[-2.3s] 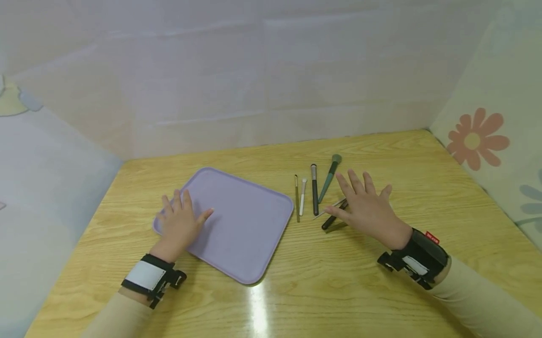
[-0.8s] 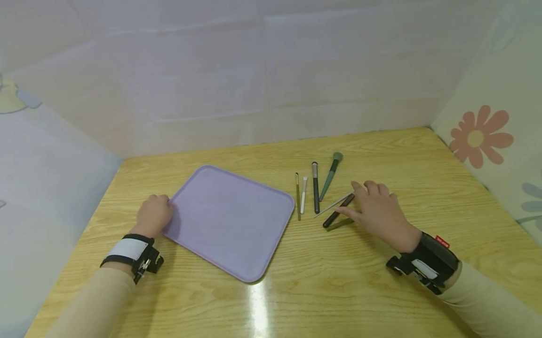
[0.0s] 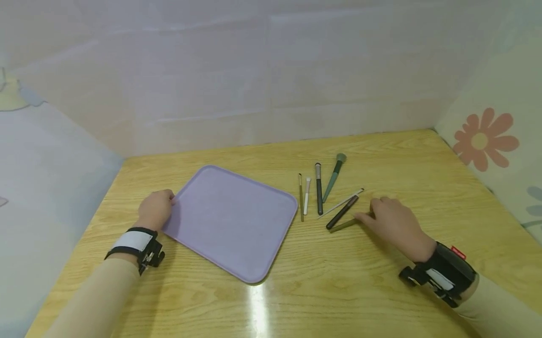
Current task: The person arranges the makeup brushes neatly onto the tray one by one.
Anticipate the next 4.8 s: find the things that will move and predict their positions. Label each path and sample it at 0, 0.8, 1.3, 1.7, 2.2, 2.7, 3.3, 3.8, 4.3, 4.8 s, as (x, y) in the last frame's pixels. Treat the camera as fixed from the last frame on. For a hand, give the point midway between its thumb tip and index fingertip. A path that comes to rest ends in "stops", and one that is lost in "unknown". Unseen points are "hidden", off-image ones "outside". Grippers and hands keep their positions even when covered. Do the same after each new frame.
purple tray: (230, 222) (229, 214) (231, 212) stops
large olive-handled powder brush: (351, 223) (351, 223) (351, 223) (351, 223) (351, 223) (354, 219) (362, 216) (373, 216) (371, 202) (351, 194)
left hand: (177, 201) (168, 214) (169, 221) (168, 227) stops
right hand: (372, 221) (374, 221) (374, 219) (374, 219) (377, 224) (375, 222) (375, 218) (380, 218) (378, 201) (361, 191)

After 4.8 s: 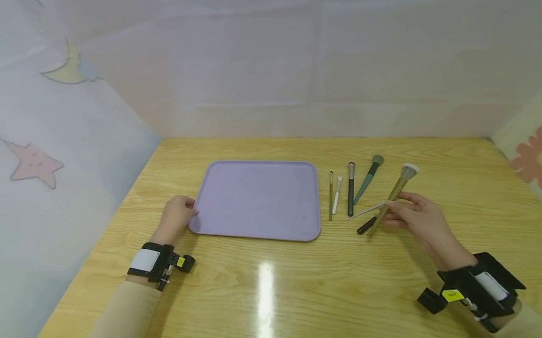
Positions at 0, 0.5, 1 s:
large olive-handled powder brush: (392, 199) (374, 199) (357, 202)
right hand: (398, 197) (384, 198) (366, 199)

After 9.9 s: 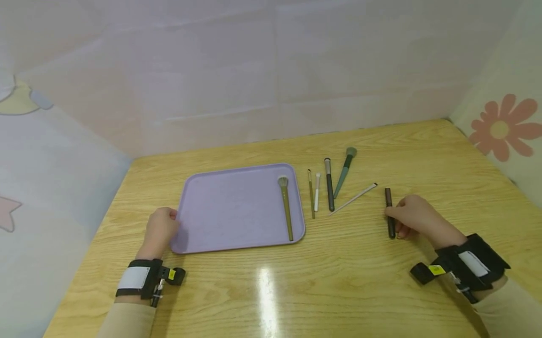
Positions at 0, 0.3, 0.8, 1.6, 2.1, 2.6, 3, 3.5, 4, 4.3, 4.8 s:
short black and brown brush: (390, 212) (394, 205) (374, 196) (345, 193) (334, 193) (323, 197) (314, 200) (301, 203) (292, 207) (286, 208) (278, 210)
right hand: (396, 219) (397, 209) (379, 196) (349, 195) (339, 195) (329, 198) (320, 200) (307, 202) (297, 206) (291, 208) (282, 208)

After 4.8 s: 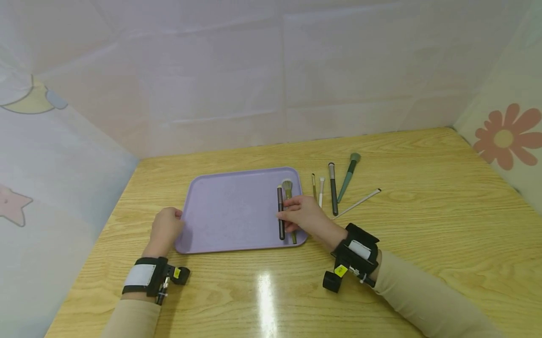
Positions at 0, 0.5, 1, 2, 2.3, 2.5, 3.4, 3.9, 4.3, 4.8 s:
short black and brown brush: (281, 212) (276, 214) (272, 220) stops
right hand: (286, 211) (280, 212) (275, 216) (273, 221) (275, 219) (277, 215) (299, 212) (314, 214) (325, 214) (344, 217)

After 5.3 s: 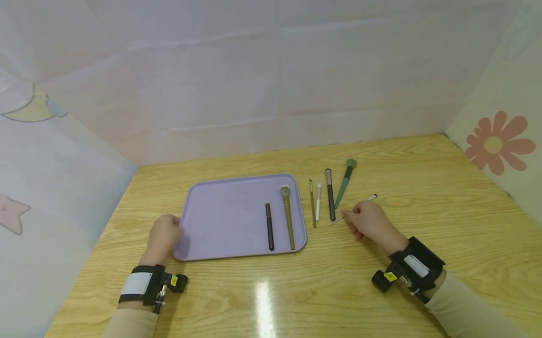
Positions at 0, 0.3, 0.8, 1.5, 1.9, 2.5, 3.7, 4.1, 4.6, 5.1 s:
thin white brush with dark tip: (353, 210) (353, 210) (353, 211) (364, 205) (365, 205) (372, 197) (357, 196) (346, 197) (333, 202) (318, 204)
right hand: (353, 220) (356, 219) (360, 217) (370, 213) (373, 212) (374, 202) (359, 198) (351, 197) (337, 201) (323, 204)

